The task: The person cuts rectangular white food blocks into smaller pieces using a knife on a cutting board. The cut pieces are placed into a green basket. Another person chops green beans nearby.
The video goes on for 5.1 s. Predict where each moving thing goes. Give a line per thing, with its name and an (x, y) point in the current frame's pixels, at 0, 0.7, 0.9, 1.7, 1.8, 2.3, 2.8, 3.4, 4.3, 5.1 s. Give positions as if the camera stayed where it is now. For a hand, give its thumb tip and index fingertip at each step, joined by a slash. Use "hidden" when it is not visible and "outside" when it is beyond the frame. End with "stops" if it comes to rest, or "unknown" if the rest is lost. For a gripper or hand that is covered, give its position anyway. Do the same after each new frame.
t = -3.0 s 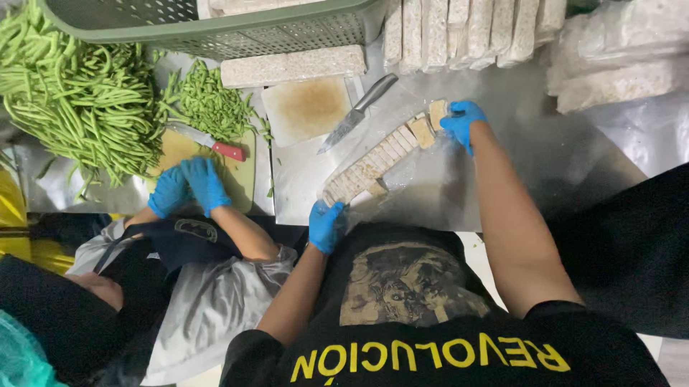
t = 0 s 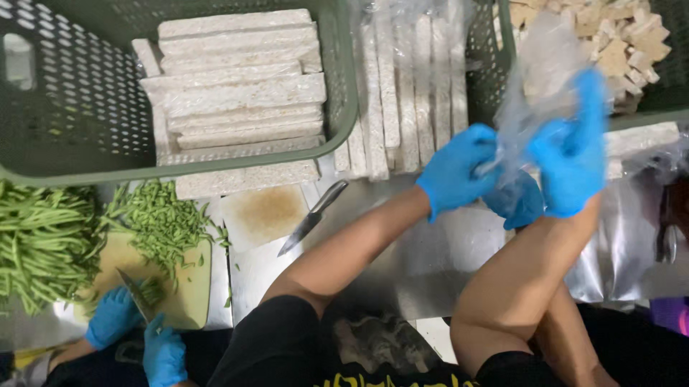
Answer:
steel kitchen knife: (313, 217) (313, 217) (313, 217) (340, 241) (349, 248) (367, 239) (387, 219) (384, 226) (380, 232) (380, 232)
long white tempeh block: (248, 177) (248, 177) (248, 177) (267, 193) (273, 196) (305, 235) (317, 255) (313, 263) (298, 267) (306, 261)
left hand: (497, 173)/(499, 154) (311, 251)/(298, 235) (287, 213)/(268, 187) (281, 199)/(266, 166) (288, 206)/(276, 175) (319, 239)/(317, 211) (327, 243)/(318, 243) (330, 244)/(323, 242) (296, 248)/(288, 243) (274, 230)/(268, 225)

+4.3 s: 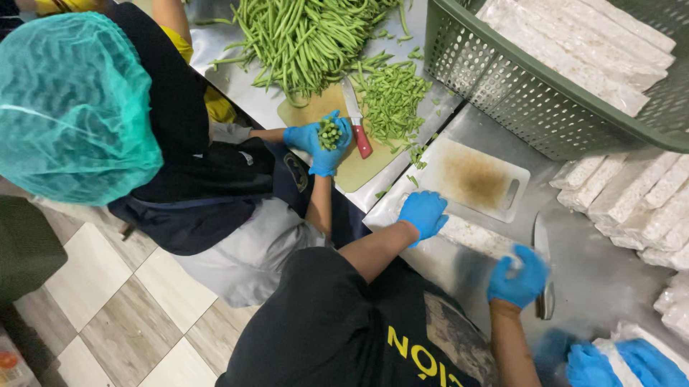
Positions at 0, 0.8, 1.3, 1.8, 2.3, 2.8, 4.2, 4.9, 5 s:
steel kitchen knife: (544, 269) (544, 269) (544, 269) (544, 269) (544, 269) (544, 269) (550, 286) (542, 301) (526, 300)
long white tempeh block: (458, 229) (470, 231) (472, 230) (473, 225) (463, 222) (461, 234) (443, 231) stops
left hand: (449, 217)/(444, 207) (453, 188)/(447, 181) (418, 207)/(416, 205) (441, 201)/(444, 192) (437, 233)/(433, 197) (425, 238)/(429, 194) (520, 256)/(535, 251) (519, 257)/(521, 242) (505, 268)/(512, 254)
right hand: (502, 259)/(508, 253) (409, 246)/(415, 246) (410, 239)/(420, 235) (436, 245)/(439, 238) (484, 249)/(530, 227) (506, 266)/(522, 255) (516, 275)/(528, 288) (519, 307)/(527, 311) (508, 308)/(515, 312)

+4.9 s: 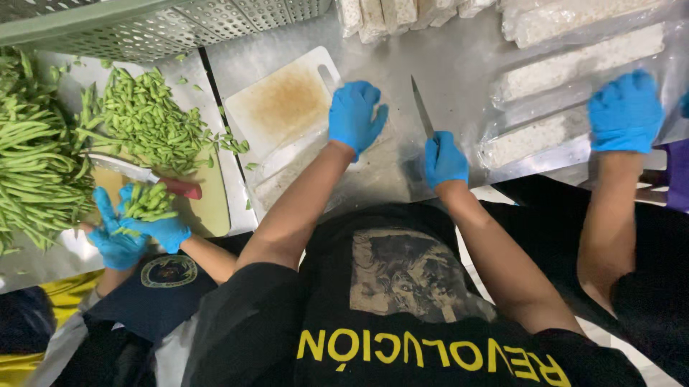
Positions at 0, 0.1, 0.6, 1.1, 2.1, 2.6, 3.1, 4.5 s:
steel kitchen knife: (430, 131) (421, 142) (401, 147) (393, 138) (389, 144) (388, 146) (386, 149) (372, 140)
left hand: (386, 114)/(375, 101) (386, 134)/(379, 118) (384, 140)/(377, 116) (382, 141)/(375, 120) (373, 133)/(371, 119) (364, 131)/(363, 122) (365, 131)/(362, 120) (356, 134)/(354, 124)
right hand: (425, 146)/(434, 141) (421, 154)/(429, 149) (408, 165)/(409, 155) (400, 156)/(402, 148) (400, 162)/(402, 153) (400, 162)/(402, 153) (399, 171)/(400, 158) (385, 156)/(386, 142)

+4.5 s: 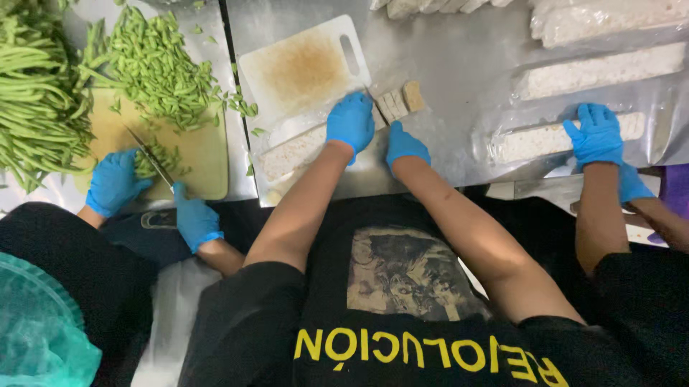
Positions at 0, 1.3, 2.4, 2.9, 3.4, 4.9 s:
steel kitchen knife: (386, 124) (393, 134) (382, 135) (380, 137) stops
long white tempeh block: (334, 132) (346, 131) (346, 129) (350, 133) (350, 129) (358, 127)
left hand: (369, 117)/(369, 106) (364, 118)/(370, 108) (357, 122)/(358, 111) (363, 127)/(362, 116) (356, 123)/(359, 114) (359, 126)/(356, 114)
right hand: (396, 144)/(398, 130) (403, 157)/(404, 143) (392, 155)/(394, 144) (389, 154)/(391, 143) (393, 159)/(395, 146) (390, 160)/(392, 149)

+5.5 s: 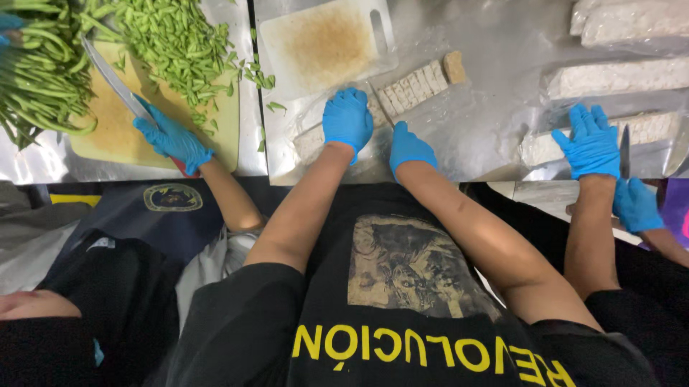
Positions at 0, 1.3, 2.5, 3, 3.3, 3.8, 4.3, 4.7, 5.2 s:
steel kitchen knife: (390, 121) (379, 128) (375, 122) (382, 126) (387, 123) (417, 99) (387, 115) (372, 127) (384, 136)
left hand: (366, 112)/(361, 102) (361, 113)/(358, 101) (354, 113)/(350, 102) (353, 112)/(349, 100) (353, 108)/(354, 99) (357, 102)/(362, 94) (357, 110)/(355, 97) stops
right hand: (400, 144)/(403, 133) (391, 150)/(392, 137) (389, 151)/(393, 126) (392, 148)/(399, 134) (398, 145)/(406, 130) (414, 123)/(425, 110) (394, 135)/(402, 126) (383, 147)/(388, 137) (325, 167)/(325, 154)

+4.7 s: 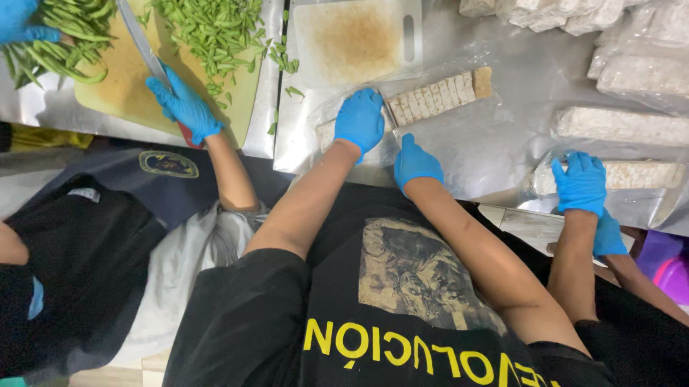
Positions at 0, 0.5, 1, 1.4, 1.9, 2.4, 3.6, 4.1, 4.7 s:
steel kitchen knife: (396, 131) (410, 141) (410, 141) (410, 141) (410, 141) (428, 130) (408, 125) (402, 117) (406, 114)
long white tempeh block: (402, 110) (408, 108) (410, 106) (409, 104) (409, 100) (415, 96) (419, 95) (417, 95) (422, 93)
left hand: (378, 117)/(377, 106) (382, 113)/(384, 102) (391, 109)/(391, 106) (390, 111)/(390, 106) (387, 103)/(389, 99) (390, 104)/(392, 94) (385, 106)/(392, 95) (383, 107)/(391, 94) (386, 102)/(392, 89)
right hand: (403, 153)/(408, 144) (349, 160)/(350, 147) (502, 168)/(513, 159) (539, 148)/(554, 143) (413, 136)/(431, 132) (428, 140)/(434, 132) (411, 152)/(420, 143) (408, 140)/(413, 127) (413, 139)/(421, 132)

